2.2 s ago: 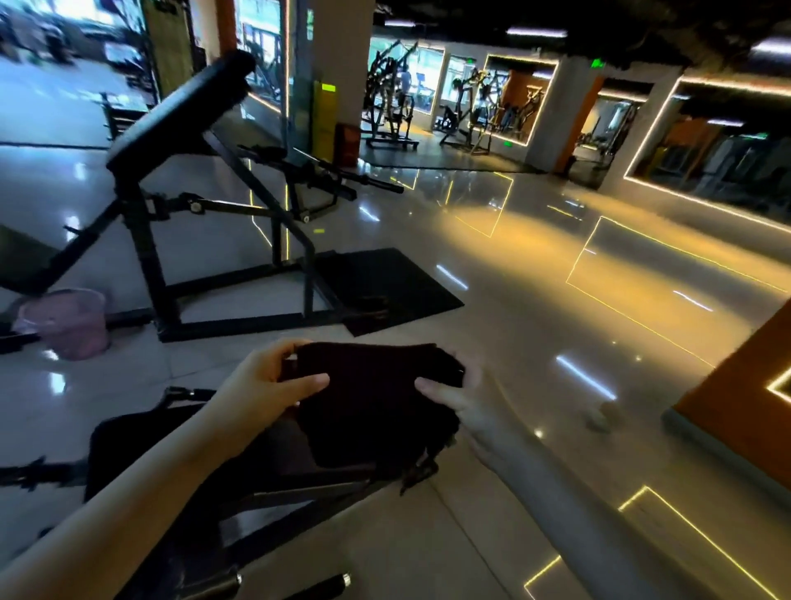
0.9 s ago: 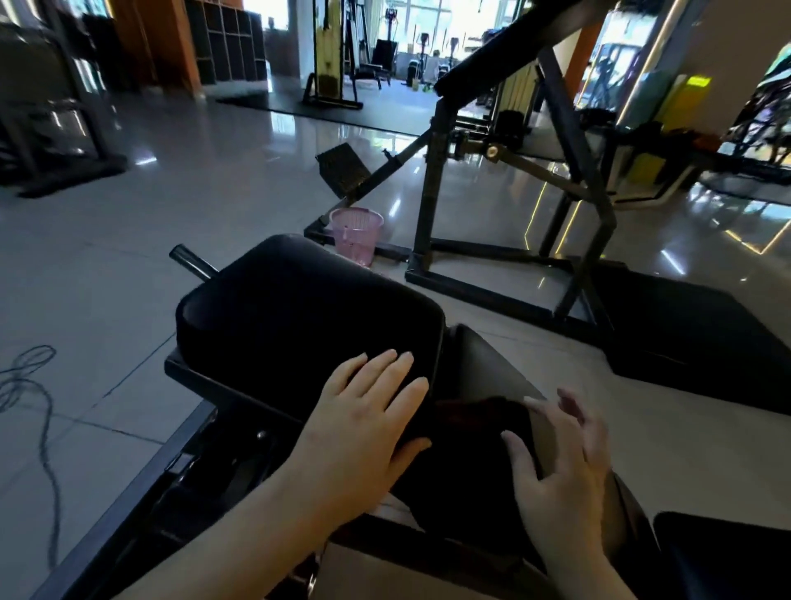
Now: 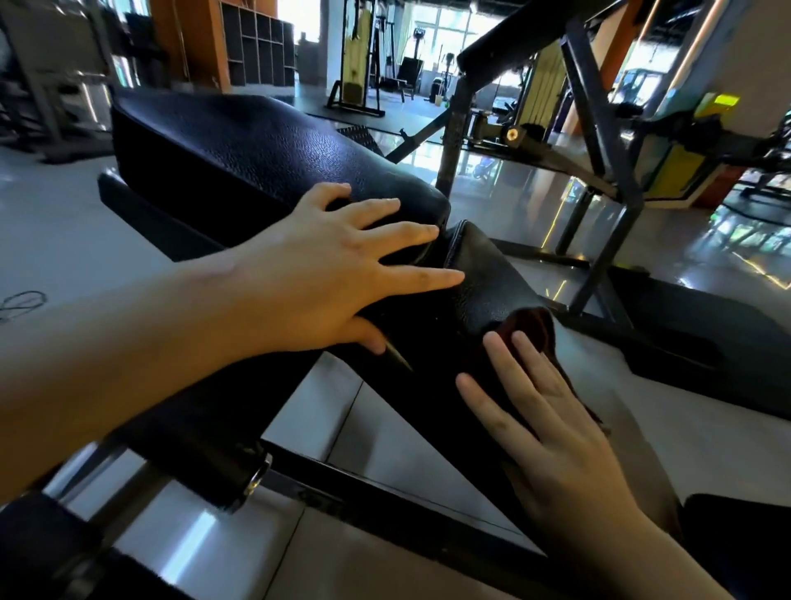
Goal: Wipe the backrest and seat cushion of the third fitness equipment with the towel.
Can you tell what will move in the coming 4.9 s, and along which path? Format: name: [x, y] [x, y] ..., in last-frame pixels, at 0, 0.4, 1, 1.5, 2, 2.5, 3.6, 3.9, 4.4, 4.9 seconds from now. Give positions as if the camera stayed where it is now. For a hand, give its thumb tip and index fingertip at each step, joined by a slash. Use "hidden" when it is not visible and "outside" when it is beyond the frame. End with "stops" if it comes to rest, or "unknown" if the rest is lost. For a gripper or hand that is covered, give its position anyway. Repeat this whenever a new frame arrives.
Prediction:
dark maroon towel: [519, 365] [470, 332] [494, 357] [470, 370] [543, 470] [580, 564] [145, 421] [183, 410] [131, 267] outside
left hand: [381, 345]/[449, 264] [369, 354]/[442, 259] [365, 358]/[447, 257] [382, 359]/[463, 259] [448, 407]/[538, 335] [466, 435]/[537, 334] [252, 191]/[173, 293] [167, 271]/[199, 315] [117, 199]/[121, 206] [88, 140]/[171, 63]
right hand: [482, 421]/[464, 364] [446, 376]/[412, 333] [476, 418]/[434, 385] [480, 416]/[436, 373] [549, 541]/[504, 507] [566, 577]/[530, 549] [229, 353]/[215, 324] [294, 312]/[235, 297] [24, 422]/[46, 178] outside

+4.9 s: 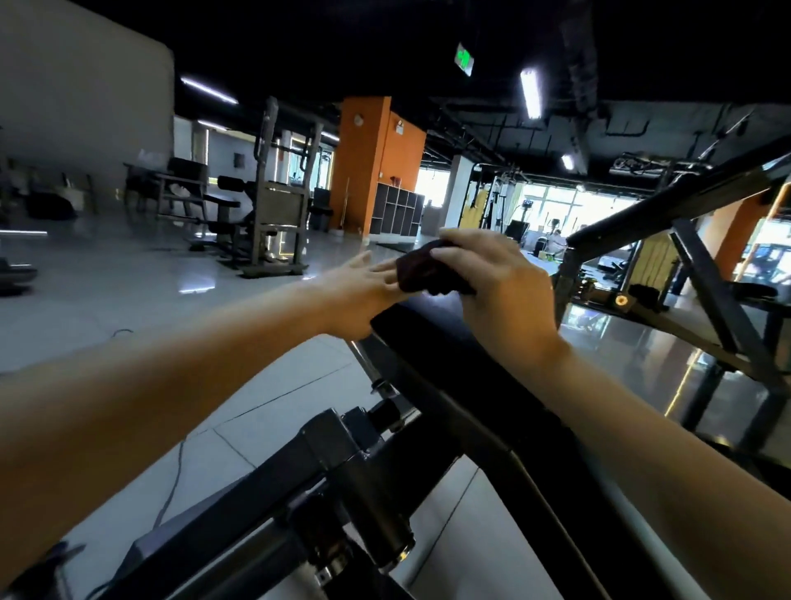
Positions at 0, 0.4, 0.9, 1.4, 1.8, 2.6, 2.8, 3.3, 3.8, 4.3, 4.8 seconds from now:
dark maroon towel: [433, 268] [429, 327] [464, 370] [449, 354] [444, 359] [482, 391] [527, 410] [501, 389] [484, 377] [477, 371] [546, 452]
left hand: [379, 317]/[421, 284] [386, 348]/[421, 289] [378, 357]/[418, 289] [382, 362]/[416, 288] [402, 377]/[460, 304] [405, 377]/[455, 307] [404, 379]/[455, 308] [406, 378]/[455, 303] [406, 382]/[457, 306] [403, 387]/[453, 309] [467, 434]/[521, 345]
right hand: [444, 269]/[436, 251] [426, 370]/[415, 362] [469, 384]/[460, 381] [453, 393]/[448, 390] [450, 391]/[437, 374] [491, 433]/[477, 423] [528, 451]/[512, 442] [507, 432]/[495, 427] [487, 411]/[485, 411] [483, 415]/[477, 411] [564, 473]/[542, 456]

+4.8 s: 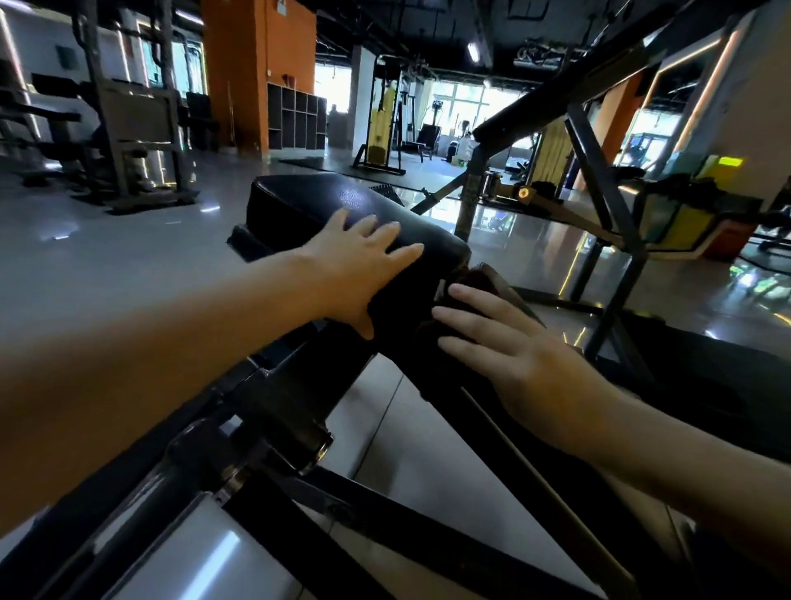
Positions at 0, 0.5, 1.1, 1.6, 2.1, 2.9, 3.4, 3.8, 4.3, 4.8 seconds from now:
dark maroon towel: [447, 332] [511, 426] [542, 462] [603, 531] [620, 565] [632, 563] [666, 592] [647, 581] outside outside
left hand: [374, 332]/[422, 233] [418, 358]/[496, 305] [454, 366]/[523, 328] [479, 419]/[552, 358] [485, 426]/[556, 359] [500, 443]/[566, 375] [564, 488]/[621, 445] [562, 487]/[620, 444] [638, 566]/[704, 530] [632, 589]/[700, 554]
right hand: [463, 347]/[445, 337] [513, 456]/[496, 434] [541, 481]/[526, 457] [611, 554]/[594, 542] [625, 583]/[607, 561] [633, 596]/[614, 557] outside/[648, 587] outside/[640, 598] outside/[667, 594] outside

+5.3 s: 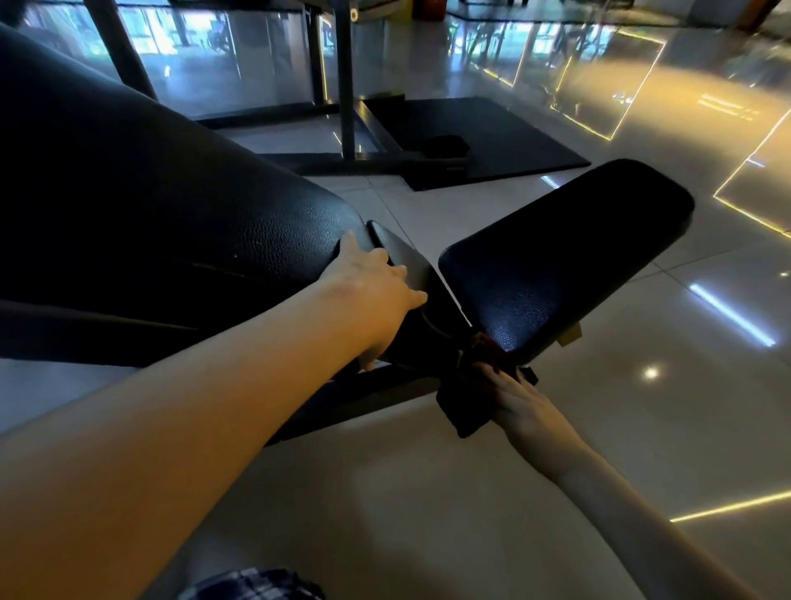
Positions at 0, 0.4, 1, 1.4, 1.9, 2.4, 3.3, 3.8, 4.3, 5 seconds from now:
dark maroon towel: [472, 384] [429, 372] [500, 364] [466, 325] [510, 275] [500, 271] [537, 288] [528, 349] [467, 394] [446, 413]
left hand: [372, 363]/[427, 289] [377, 356]/[430, 285] [463, 372]/[466, 295] [470, 247]/[471, 232] [456, 256]/[499, 219] [514, 174]/[524, 190] [519, 254]/[474, 233] [558, 280]/[538, 264] [400, 375]/[464, 307] [387, 359]/[475, 328]
right hand: [488, 396]/[471, 378] [429, 394]/[419, 369] [509, 348]/[505, 324] [528, 279]/[477, 280] [539, 173]/[528, 185] [577, 177]/[512, 229] [591, 283]/[572, 272] [574, 331]/[513, 319] [466, 375]/[495, 359] [457, 393]/[508, 365]

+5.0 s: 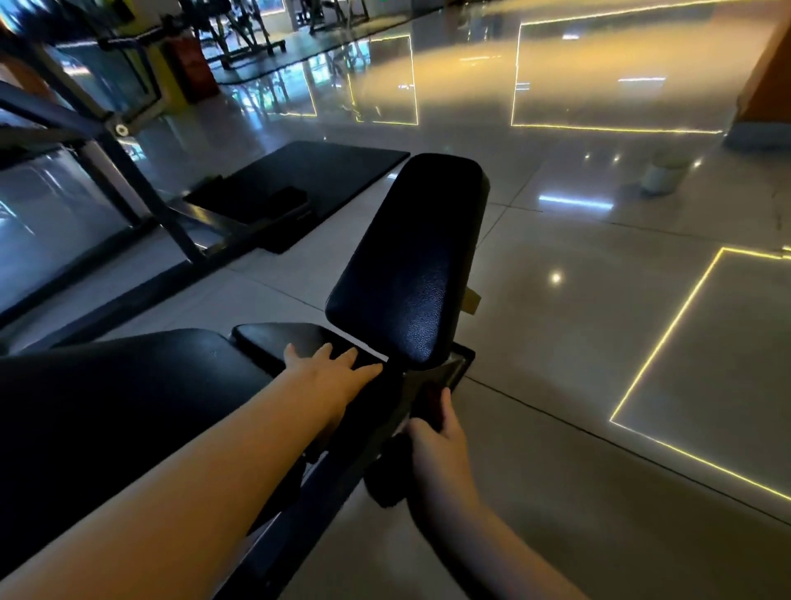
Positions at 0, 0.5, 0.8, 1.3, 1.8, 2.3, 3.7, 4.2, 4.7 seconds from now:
dark maroon towel: [398, 455] [340, 453] [380, 391] [368, 458] [337, 438] [356, 420] [515, 336] [509, 275] [505, 233]
left hand: [317, 445]/[380, 360] [318, 423]/[379, 358] [321, 424]/[380, 347] [318, 428]/[379, 364] [331, 408]/[380, 357] [316, 434]/[381, 359] [363, 441]/[384, 338] unknown
right hand: [396, 432]/[425, 374] [318, 460]/[384, 396] [370, 396]/[410, 347] [370, 445]/[378, 380] [324, 439]/[373, 374] [360, 421]/[401, 368] [514, 313]/[522, 277] unknown

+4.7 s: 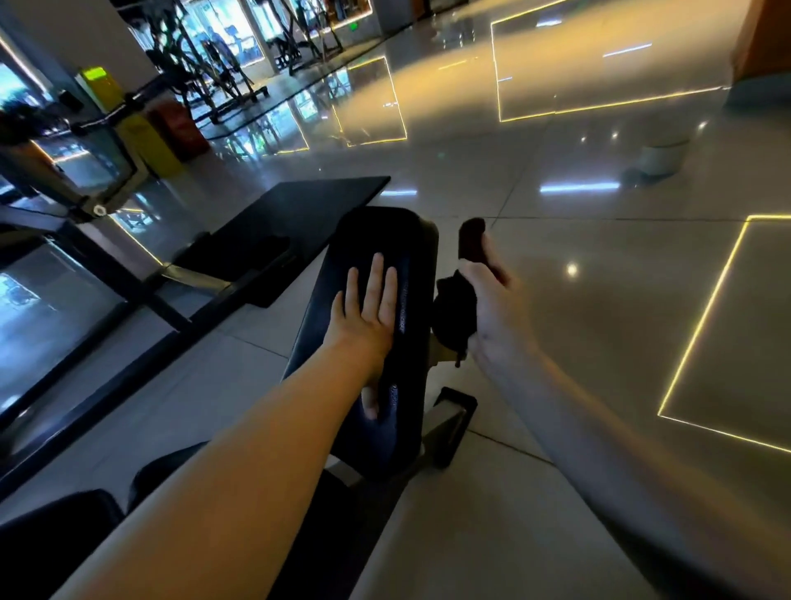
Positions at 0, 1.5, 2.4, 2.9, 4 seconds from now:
dark maroon towel: [457, 297] [446, 325] [427, 246] [439, 419] [404, 480]
right hand: [456, 259]/[475, 228] [439, 320]/[444, 269] [425, 270]/[428, 227] [439, 414]/[445, 361] [391, 528]/[387, 466]

